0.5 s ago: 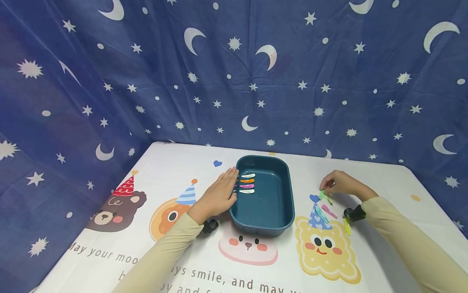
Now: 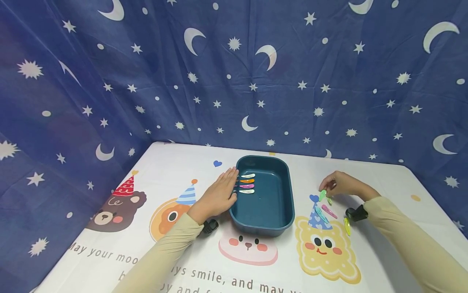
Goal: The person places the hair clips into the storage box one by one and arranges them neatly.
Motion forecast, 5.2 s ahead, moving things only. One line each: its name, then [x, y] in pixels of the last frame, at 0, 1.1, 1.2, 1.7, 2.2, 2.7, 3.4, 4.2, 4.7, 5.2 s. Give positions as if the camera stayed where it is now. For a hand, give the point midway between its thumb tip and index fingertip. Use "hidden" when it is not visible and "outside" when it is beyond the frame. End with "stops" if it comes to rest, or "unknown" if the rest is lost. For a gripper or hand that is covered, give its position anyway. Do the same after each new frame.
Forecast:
green hair clip: [322, 195] [319, 187] [317, 183] [294, 174] [264, 180] [247, 189] [246, 196] stops
right hand: [323, 194] [324, 188] [322, 185] [300, 176] [270, 181] [253, 188] [251, 197] [266, 179] [308, 183] [327, 195]

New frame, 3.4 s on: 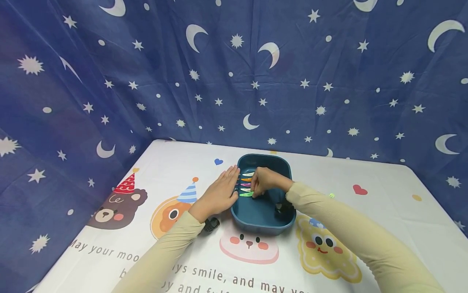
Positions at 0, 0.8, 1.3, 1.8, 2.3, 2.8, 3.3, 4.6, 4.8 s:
pale lime hair clip: [331, 195] [331, 195] [331, 195] [331, 195] [330, 197] [330, 198] [328, 192] [275, 182] [266, 185]
right hand: [252, 195] [267, 178] [310, 182] [329, 194] [329, 197] [330, 198] [331, 194] [281, 183] [272, 186]

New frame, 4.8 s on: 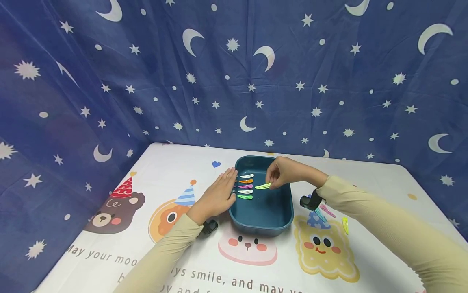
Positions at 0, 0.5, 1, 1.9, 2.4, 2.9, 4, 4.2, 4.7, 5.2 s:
pale lime hair clip: [264, 186] [247, 193] [244, 200] stops
pink hair clip: [328, 211] [328, 211] [328, 211] [328, 211] [328, 211] [328, 211] [329, 212] [328, 212] [328, 209] [320, 192]
right hand: [269, 187] [254, 194] [249, 199] [255, 191] [278, 185] [314, 198] [327, 211] [328, 211] [330, 209] [324, 193]

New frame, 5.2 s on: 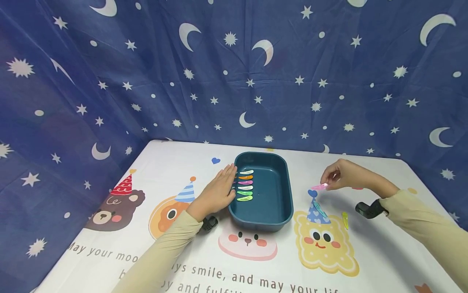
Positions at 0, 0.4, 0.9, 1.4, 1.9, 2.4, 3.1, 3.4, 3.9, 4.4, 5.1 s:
pink hair clip: [320, 187] [296, 181] [267, 186] [250, 195] [245, 201] stops
right hand: [324, 189] [301, 182] [272, 186] [255, 194] [249, 200] [249, 203] [269, 186] [291, 185] [315, 200] [315, 209] [322, 210]

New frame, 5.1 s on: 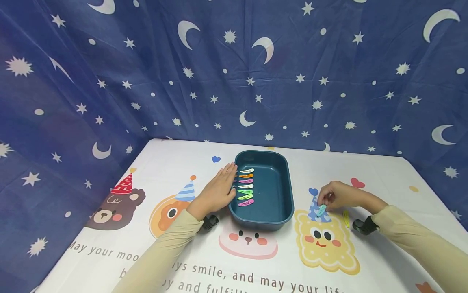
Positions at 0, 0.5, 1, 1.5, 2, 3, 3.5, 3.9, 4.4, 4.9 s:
light blue hair clip: [321, 210] [321, 208] [302, 184] [262, 192] [247, 202] [246, 207] stops
right hand: [322, 209] [323, 207] [306, 186] [267, 191] [251, 200] [256, 198] [289, 193] [319, 202] [341, 213] [343, 218]

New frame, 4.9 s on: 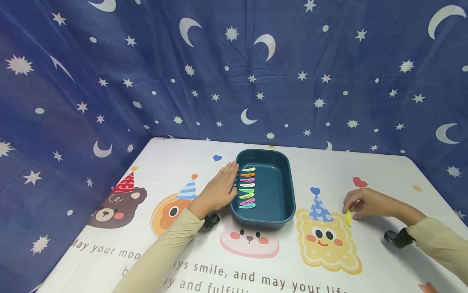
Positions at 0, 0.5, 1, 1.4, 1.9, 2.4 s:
yellow hair clip: [349, 218] [348, 217] [337, 205] [305, 189] [267, 191] [251, 204]
right hand: [346, 217] [346, 217] [340, 207] [310, 191] [271, 191] [254, 202]

